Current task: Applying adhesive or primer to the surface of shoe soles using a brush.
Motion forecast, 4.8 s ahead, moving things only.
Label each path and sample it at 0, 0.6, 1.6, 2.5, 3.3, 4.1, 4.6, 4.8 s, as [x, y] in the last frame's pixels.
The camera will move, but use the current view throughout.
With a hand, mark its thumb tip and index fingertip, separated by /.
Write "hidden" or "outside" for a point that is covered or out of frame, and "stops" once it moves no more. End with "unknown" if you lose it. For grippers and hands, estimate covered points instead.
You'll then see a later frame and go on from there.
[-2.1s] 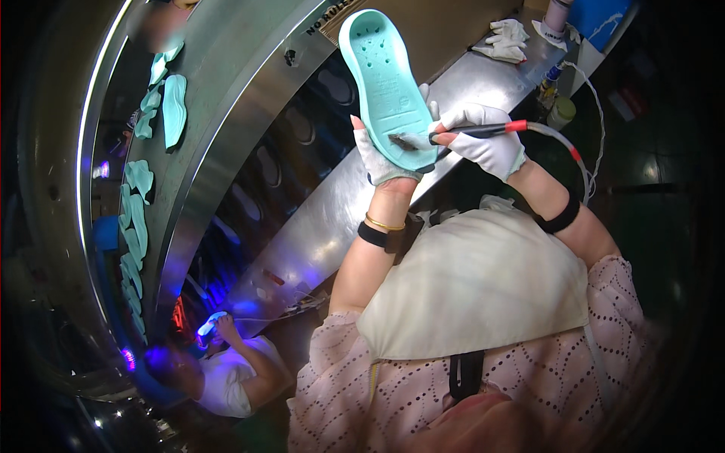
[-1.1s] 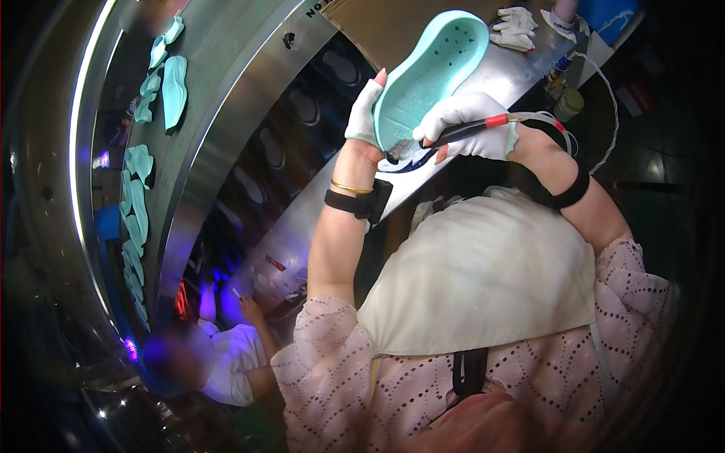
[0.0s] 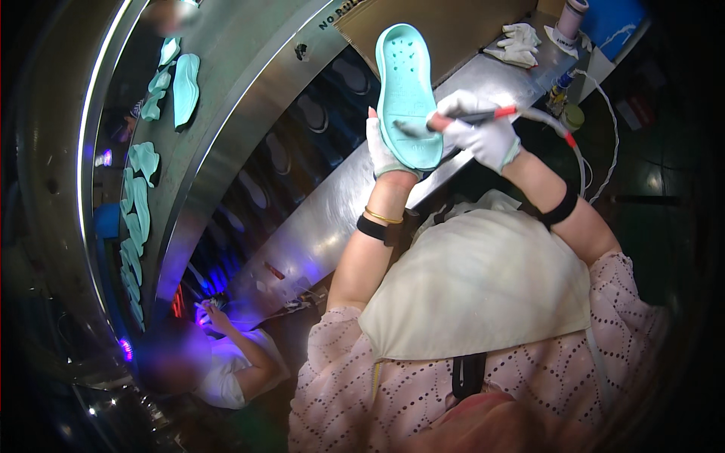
glue brush with red-taped handle and hose: [470, 118] [486, 81] [471, 157] [490, 76] [462, 93] [422, 103] [423, 167] [439, 181]
mint green shoe sole: [408, 96] [409, 99] [393, 101] [253, 2] [253, 2] hidden hidden hidden
mint green shoe sole: [186, 89] [186, 89] [186, 89] [186, 89] [181, 167] [407, 179] [385, 188] [385, 191]
left hand: [369, 110]/[407, 92] [371, 115]/[413, 92] [355, 116]/[394, 96] [211, 64]/[213, 53] [144, 229]/[152, 224] [335, 153]/[388, 120] [314, 156]/[371, 126] [323, 156]/[381, 131]
right hand: [437, 126]/[438, 125] [448, 73]/[445, 76] [463, 162]/[455, 157] [457, 89]/[454, 72] [434, 105]/[427, 95] [396, 117]/[391, 99] [400, 180]/[390, 167] [416, 186]/[409, 178]

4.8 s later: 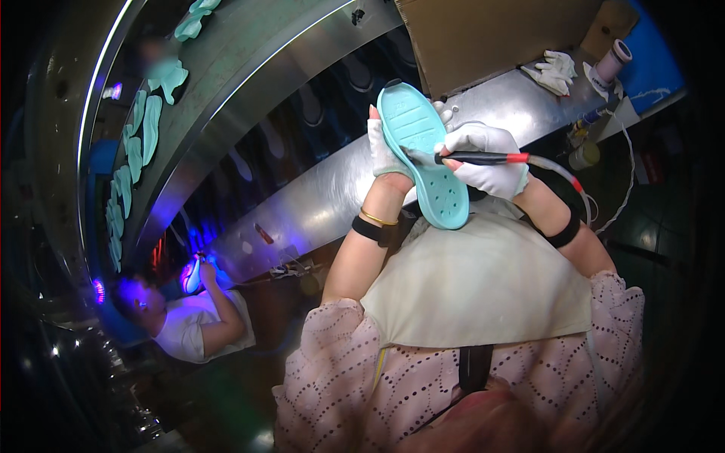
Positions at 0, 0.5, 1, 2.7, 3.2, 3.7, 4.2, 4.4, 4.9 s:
glue brush with red-taped handle and hose: [476, 159] [493, 158] [491, 157] [496, 127] [488, 125] [466, 176] [495, 162] [487, 182] [483, 178]
mint green shoe sole: [423, 155] [413, 132] [384, 110] [401, 154] [436, 141] [402, 130] [422, 123] [427, 114] [420, 109]
left hand: [367, 109]/[427, 102] [370, 136]/[431, 113] [334, 125]/[397, 83] [353, 120]/[405, 118] [387, 117]/[428, 108] [360, 118]/[405, 95] [369, 125]/[426, 112] [380, 127]/[432, 110] [367, 115]/[424, 99]
right hand: [453, 158]/[450, 148] [465, 164]/[464, 155] [455, 168]/[458, 161] [476, 130]/[472, 117] [456, 128]/[455, 119] [448, 177]/[446, 169] [464, 163]/[465, 159] [455, 181]/[457, 175] [449, 183]/[452, 178]

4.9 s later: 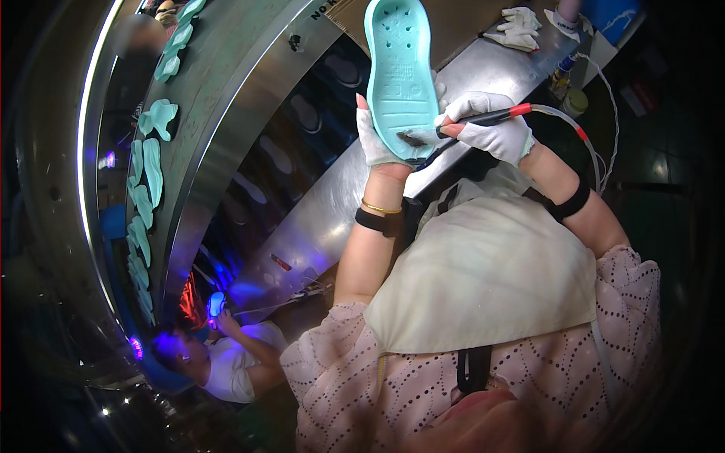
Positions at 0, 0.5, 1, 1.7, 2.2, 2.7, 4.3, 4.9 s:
glue brush with red-taped handle and hose: [478, 121] [458, 134] [463, 124] [441, 114] [456, 30] [433, 108] [477, 67] [451, 76]
mint green shoe sole: [401, 77] [421, 88] [422, 114] [389, 93] [393, 118] [369, 107] [222, 19] [222, 19]
mint green shoe sole: [152, 171] [152, 171] [152, 171] [152, 171] [152, 171] [152, 171] [166, 107] [286, 216]
left hand: [353, 96]/[402, 69] [365, 87]/[407, 80] [385, 96]/[403, 91] [351, 113]/[388, 91] [352, 132]/[402, 109] [330, 125]/[369, 100] [194, 128]/[186, 128] [180, 190]/[201, 203]
right hand: [448, 134]/[449, 130] [443, 158]/[434, 141] [458, 154]/[444, 138] [409, 122]/[410, 116] [425, 33]/[428, 29] [416, 126]/[414, 109] [447, 69]/[443, 68] [440, 82]/[428, 69]

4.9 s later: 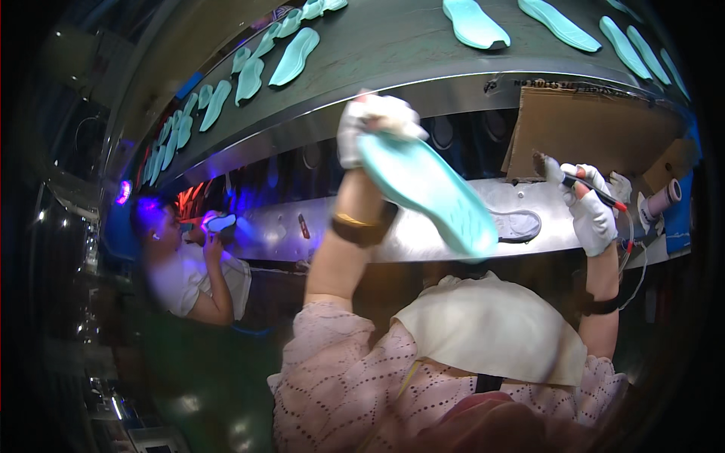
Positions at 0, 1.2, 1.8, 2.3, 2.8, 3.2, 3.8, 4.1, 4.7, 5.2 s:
glue brush with red-taped handle and hose: [586, 187] [542, 236] [546, 246] [537, 237] [527, 241] [541, 233] [559, 214] [562, 193] [533, 235] [525, 263]
mint green shoe sole: [428, 190] [507, 224] [505, 189] [506, 170] [517, 193] [508, 198] [487, 190] [518, 222] [502, 202] [496, 202]
left hand: [362, 97]/[376, 122] [470, 161]/[519, 179] [458, 179]/[514, 182] [453, 153]/[519, 171] [497, 156]/[514, 184] [507, 162]/[512, 183] [456, 163]/[490, 173] [494, 193]/[522, 200] [465, 169]/[503, 172] [461, 160]/[503, 168]
right hand: [578, 185]/[576, 172] [519, 233]/[521, 227] [523, 240]/[526, 234] [512, 241]/[516, 234] [509, 256]/[509, 244] [516, 243]/[521, 237] [539, 208]/[540, 198] [539, 181]/[543, 175] [512, 233]/[515, 226] [502, 256]/[503, 251]

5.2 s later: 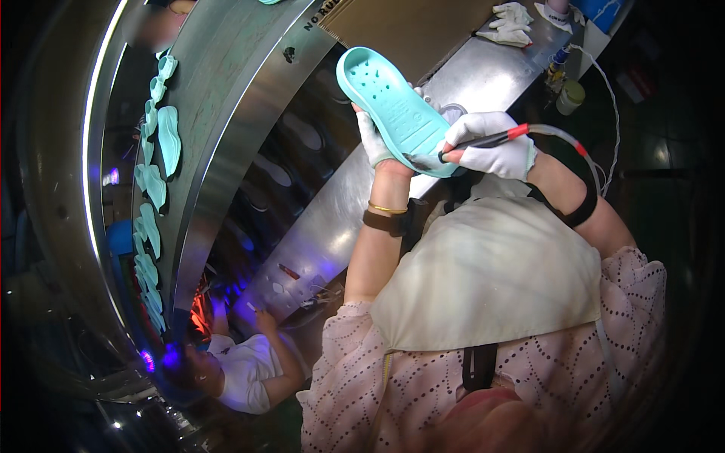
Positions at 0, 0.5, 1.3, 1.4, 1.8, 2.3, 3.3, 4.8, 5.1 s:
glue brush with red-taped handle and hose: [480, 142] [486, 136] [477, 131] [464, 134] [448, 132] [437, 128] [439, 126] [437, 128] [406, 38]
mint green shoe sole: [398, 113] [400, 87] [384, 88] [385, 83] [401, 83] [412, 109] [373, 112] [346, 127] [348, 133]
left hand: [350, 105]/[391, 79] [363, 110]/[409, 77] [338, 104]/[392, 72] [337, 103]/[391, 71] [349, 94]/[391, 82] [375, 96]/[395, 90] [336, 131]/[369, 105] [314, 155]/[356, 125] [312, 151]/[365, 122]
right hand: [453, 154]/[451, 148] [451, 151]/[453, 147] [443, 137]/[446, 135] [431, 142]/[433, 138] [425, 148]/[420, 131] [429, 156]/[415, 143] [406, 143]/[410, 144] [413, 159]/[404, 147] [382, 58]/[379, 52]

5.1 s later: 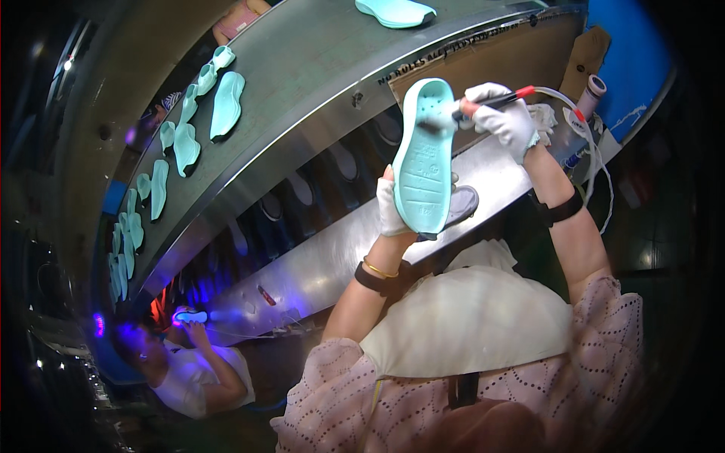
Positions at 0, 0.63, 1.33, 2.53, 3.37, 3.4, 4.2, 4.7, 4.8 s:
glue brush with red-taped handle and hose: [489, 102] [515, 146] [494, 176] [451, 180] [481, 221] [480, 225] [470, 231] [462, 235] [468, 231]
mint green shoe sole: [425, 156] [322, 46] [322, 46] [322, 46] hidden hidden hidden hidden hidden
mint green shoe sole: [227, 104] [227, 104] [227, 134] [435, 219] [418, 231] [418, 231] [382, 186] [421, 189] [425, 193]
left hand: [388, 161]/[437, 153] [301, 74]/[314, 60] [233, 173]/[224, 166] [382, 185]/[417, 173] [374, 215]/[424, 202] [378, 218]/[427, 207] [335, 194]/[404, 165] [387, 167]/[433, 175] [396, 166]/[435, 176]
right hand: [468, 110]/[467, 105] [490, 151]/[492, 132] [477, 182]/[476, 173] [428, 184]/[426, 164] [453, 233]/[450, 226] [454, 235]/[451, 229] [442, 246]/[445, 239] [448, 257]/[443, 247] [452, 258]/[447, 248]

